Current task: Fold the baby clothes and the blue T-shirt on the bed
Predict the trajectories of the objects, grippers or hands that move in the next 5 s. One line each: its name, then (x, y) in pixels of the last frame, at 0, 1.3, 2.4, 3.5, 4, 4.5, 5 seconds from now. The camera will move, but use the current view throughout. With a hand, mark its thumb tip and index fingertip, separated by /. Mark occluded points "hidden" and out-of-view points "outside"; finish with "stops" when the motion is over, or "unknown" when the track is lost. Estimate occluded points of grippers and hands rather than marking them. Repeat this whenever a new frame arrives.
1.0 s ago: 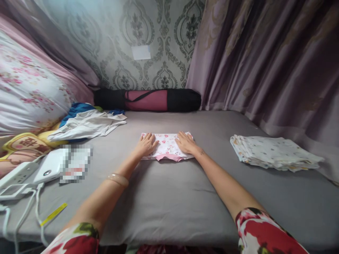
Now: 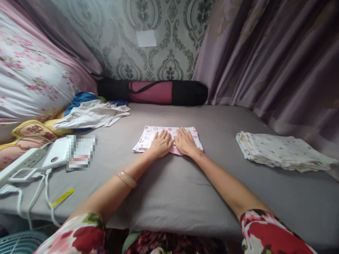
white baby top with pink print: (169, 139) (169, 139) (169, 139) (168, 141) (182, 139) (200, 135) (293, 139)
left hand: (172, 140)/(169, 134) (163, 135)/(162, 132) (159, 134)/(158, 132) (145, 136)/(141, 135) unknown
right hand: (176, 137)/(178, 130) (167, 137)/(167, 131) (177, 135)/(178, 129) (195, 137)/(194, 137) unknown

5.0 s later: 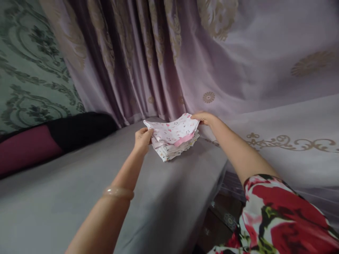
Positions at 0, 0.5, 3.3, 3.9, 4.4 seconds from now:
left hand: (155, 130)/(154, 130) (163, 143)/(161, 143) unknown
right hand: (190, 120)/(189, 120) (191, 119)/(191, 118) (104, 182)/(105, 176) (104, 184)/(103, 180) (103, 184)/(102, 180)

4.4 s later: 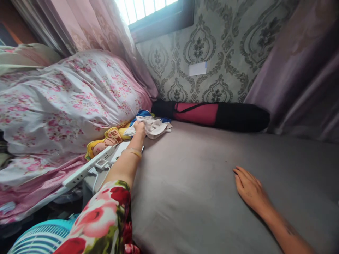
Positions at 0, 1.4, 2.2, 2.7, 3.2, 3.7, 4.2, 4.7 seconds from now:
white long-sleeved baby shirt: (152, 127) (210, 165) (223, 173) (223, 174) (223, 176) (228, 170) (233, 169) (232, 164)
left hand: (146, 116)/(145, 115) (215, 149)/(211, 148) (215, 149)/(212, 151) (212, 153)/(217, 149) (227, 155)/(231, 156) (217, 154)/(215, 152) (221, 161)/(211, 158) (204, 148)/(203, 148)
right hand: (237, 177)/(232, 171) (236, 170)/(233, 168) (240, 166)/(234, 160) (229, 156)/(226, 156) (231, 162)/(227, 158) (244, 154)/(241, 154) (252, 154)/(249, 154) (262, 154)/(259, 153)

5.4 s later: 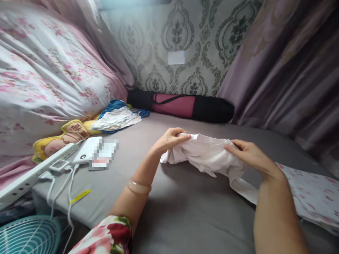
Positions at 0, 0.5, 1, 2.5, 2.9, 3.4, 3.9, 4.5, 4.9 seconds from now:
white long-sleeved baby shirt: (206, 154) (202, 145) (194, 139) (197, 125) (201, 121) (209, 126) (256, 196) (181, 208) (183, 192)
left hand: (191, 136)/(188, 139) (177, 112)/(176, 115) (173, 89)/(172, 93) (174, 88)/(170, 93) (173, 87)/(175, 91) (169, 86)/(173, 86) unknown
right hand: (224, 146)/(222, 147) (230, 136)/(227, 134) unknown

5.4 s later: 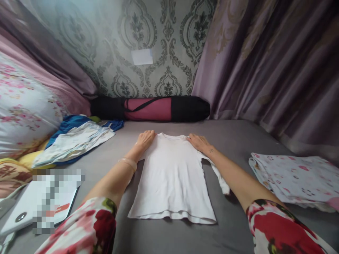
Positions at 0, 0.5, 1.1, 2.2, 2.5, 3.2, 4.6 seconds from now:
left hand: (156, 135)/(153, 136) (160, 136)/(157, 137) (171, 141)/(172, 138) (196, 150)/(197, 145) (197, 150)/(197, 144) (200, 151)/(197, 143) (200, 153)/(197, 144)
right hand: (188, 139)/(189, 139) (183, 137)/(184, 137) (218, 151)/(220, 157) (248, 175)/(235, 169) (237, 161)/(232, 158) (239, 154)/(237, 154) (217, 157)/(218, 151)

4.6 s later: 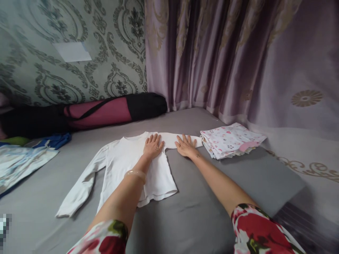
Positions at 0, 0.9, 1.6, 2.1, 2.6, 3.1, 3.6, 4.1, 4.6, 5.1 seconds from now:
left hand: (163, 142)/(160, 136) (79, 171)/(78, 170) (71, 200)/(66, 198) (54, 195)/(47, 199) unknown
right hand: (176, 142)/(178, 136) (169, 138)/(170, 132) (105, 151)/(106, 145) (104, 152)/(106, 146) (104, 153)/(106, 146) (103, 153)/(106, 146) (104, 152)/(108, 145) (104, 153)/(107, 145) (108, 158)/(106, 146) (104, 153)/(107, 145)

